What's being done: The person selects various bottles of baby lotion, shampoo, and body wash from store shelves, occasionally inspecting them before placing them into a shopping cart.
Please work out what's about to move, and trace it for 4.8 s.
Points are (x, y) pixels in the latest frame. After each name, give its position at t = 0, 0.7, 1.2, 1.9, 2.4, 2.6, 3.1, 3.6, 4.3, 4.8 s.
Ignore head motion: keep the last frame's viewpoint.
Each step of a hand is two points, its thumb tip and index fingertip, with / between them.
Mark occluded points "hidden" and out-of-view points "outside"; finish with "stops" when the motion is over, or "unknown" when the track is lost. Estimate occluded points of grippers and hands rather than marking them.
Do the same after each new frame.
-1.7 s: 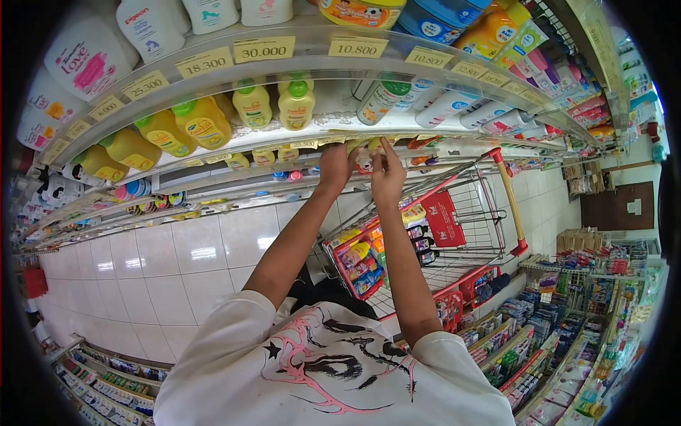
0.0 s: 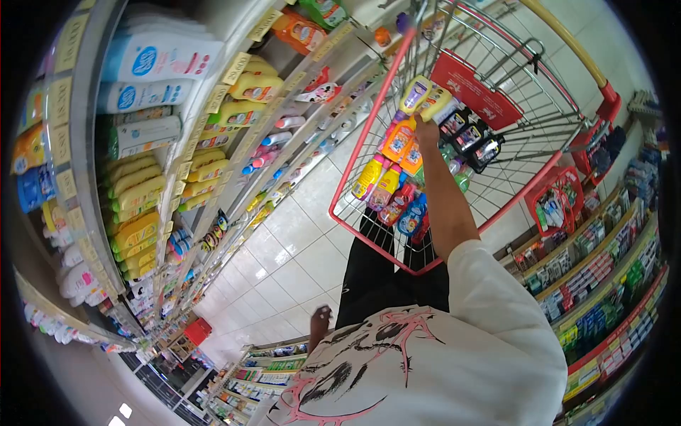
small yellow bottle with yellow cap: (433, 102) (281, 241) (213, 184) (225, 144) (228, 138) stops
small yellow bottle with purple cap: (413, 97) hidden hidden hidden hidden hidden hidden (406, 139) (193, 197) (193, 183)
left hand: (328, 308)/(328, 306) (293, 253)/(278, 222) (221, 195)/(205, 183) (227, 151)/(215, 143) (230, 147)/(222, 142) (235, 159)/(219, 150) (312, 294)/(301, 284) (295, 243)/(289, 233) (199, 199)/(210, 179) (208, 188)/(213, 174)
right hand: (414, 113)/(416, 120) (268, 235)/(287, 225) (196, 241)/(192, 219) (348, 243)/(355, 234) (369, 238)/(376, 230) (391, 220)/(393, 215) (413, 97)/(409, 103) (409, 150)/(421, 145) (205, 204)/(193, 193) (195, 189)/(190, 174)

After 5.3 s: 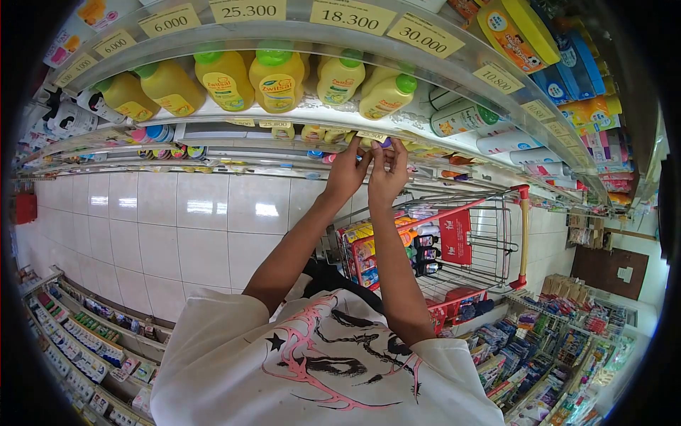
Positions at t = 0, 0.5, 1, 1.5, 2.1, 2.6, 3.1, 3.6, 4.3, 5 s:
red metal shopping cart: (436, 245) (436, 245) (436, 245) (436, 245) (436, 245) (436, 245) (436, 245) (436, 245) (442, 248) (452, 243)
left hand: (370, 155)/(363, 138) (371, 142)/(368, 144) (369, 142)/(370, 150) (371, 145)/(369, 137) (349, 142)/(341, 133) (348, 131)/(341, 140) (351, 150)/(343, 138) (366, 247)/(364, 230) (369, 231)/(363, 225) (379, 220)/(374, 219)
right hand: (375, 146)/(390, 138) (382, 163)/(391, 152) (381, 198)/(382, 193) (383, 209)/(383, 205) (382, 219)/(382, 214) (381, 228)/(381, 222) (384, 237)/(384, 231) (384, 299)/(386, 296) (410, 275)/(410, 273) (430, 270)/(432, 275)

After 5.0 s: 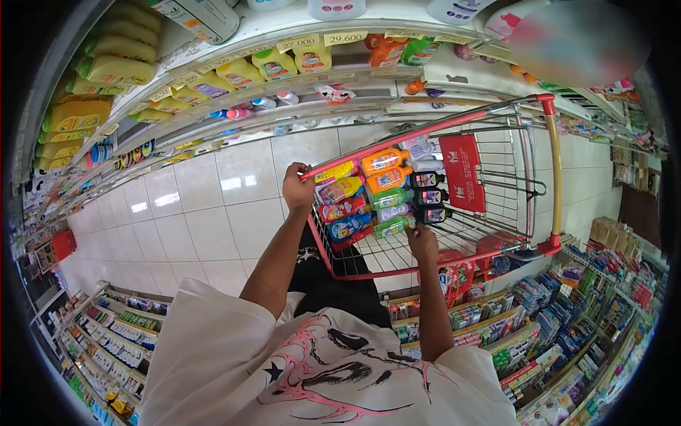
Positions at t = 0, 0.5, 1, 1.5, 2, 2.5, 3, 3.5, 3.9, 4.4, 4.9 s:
red metal shopping cart: (436, 186) (423, 188) (426, 188) (434, 189) (451, 221) (451, 221) (443, 198) (432, 187) (432, 187) (443, 232) (431, 271)
orange mouthwash bottle: (383, 161) (383, 161) (385, 163) (356, 280) (263, 259) (268, 318) (419, 245) (391, 176) (394, 187) (388, 270) (388, 270)
left hand: (311, 170)/(305, 169) (312, 167)/(306, 168) (311, 173)/(308, 169) (322, 181)/(306, 161) (268, 283)/(285, 273) (279, 319)/(303, 312) (323, 238)/(324, 229) (292, 353)/(292, 353) (298, 347)/(300, 344) (287, 329)/(289, 327) (307, 340)/(307, 336)
right hand: (408, 227)/(414, 232) (353, 187)/(352, 173) (389, 153)/(395, 153) (380, 269)/(374, 259) (280, 232)/(275, 226) (303, 266)/(287, 285) (442, 235)/(443, 234) (409, 173)/(416, 171) (400, 184)/(409, 175) (379, 275)/(402, 262) (372, 312)/(396, 295)

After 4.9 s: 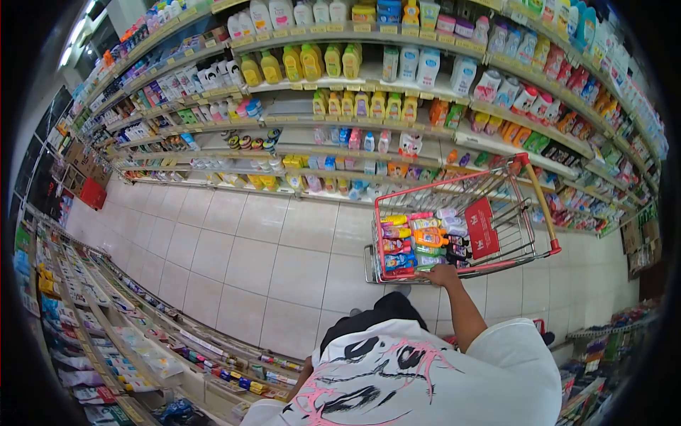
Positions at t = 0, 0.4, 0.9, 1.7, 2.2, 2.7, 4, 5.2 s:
red metal shopping cart: (463, 229) (450, 251) (451, 258) (489, 228) (509, 217) (519, 206) stops
orange mouthwash bottle: (429, 234) (429, 234) (429, 234) (429, 234) (429, 234) (429, 234) (542, 143) (525, 130)
left hand: (321, 352)/(321, 351) (322, 309)/(323, 311) (367, 267)/(360, 253) (422, 235)/(420, 232) (454, 212)/(453, 208) (465, 208)/(464, 204) stops
right hand: (416, 275)/(435, 278) (457, 266)/(461, 265) (536, 270)/(540, 280) (563, 248)/(567, 254) (577, 239)/(580, 244) (579, 221)/(584, 228) (538, 160)/(541, 154) (525, 136)/(528, 134)

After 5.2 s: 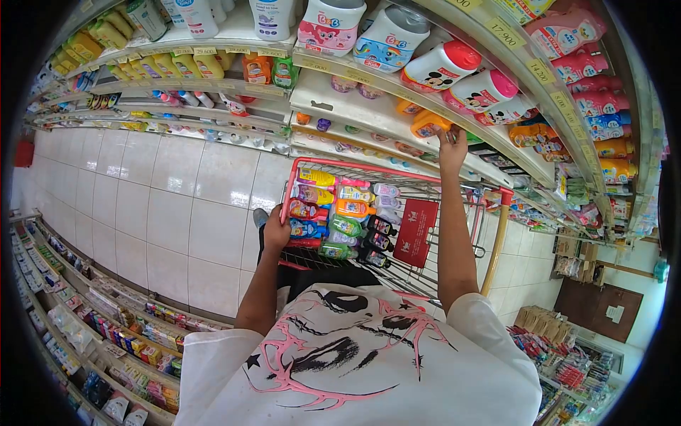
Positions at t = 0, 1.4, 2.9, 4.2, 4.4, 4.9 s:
orange mouthwash bottle: (353, 209) (353, 209) (409, 122) (409, 112) stops
left hand: (287, 216)/(284, 204) (288, 212)/(286, 203) (287, 212)/(279, 204) (402, 125)/(400, 113) stops
right hand: (436, 126)/(448, 123) (429, 166)/(430, 165) (403, 128)/(421, 118) (423, 133)/(442, 129) (424, 133)/(441, 129) (416, 131)/(439, 131)

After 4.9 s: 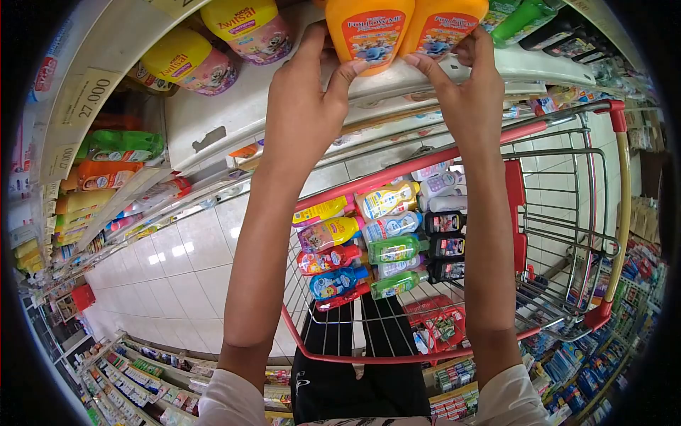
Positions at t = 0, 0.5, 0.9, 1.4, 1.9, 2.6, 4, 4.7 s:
orange mouthwash bottle: (369, 30) (380, 29) (388, 28) (398, 28) stops
yellow Zwitsal kids shampoo bottle with pink cap: (329, 233) (329, 233) (329, 233) (334, 233) (320, 240) (265, 238) (181, 106) (197, 125)
left hand: (364, 60)/(343, 37) (339, 127)/(322, 100) (300, 242)/(302, 226) (322, 253)/(320, 223) (295, 265)/(294, 216) (209, 229)/(250, 196) (189, 121)/(171, 100) (199, 117)/(180, 87)
right hand: (411, 56)/(458, 29) (452, 87)/(495, 49) (352, 232)/(369, 216) (330, 241)/(339, 228) (322, 233)/(319, 214) (276, 271)/(277, 240) (280, 276)/(290, 249) (320, 271)/(331, 256)

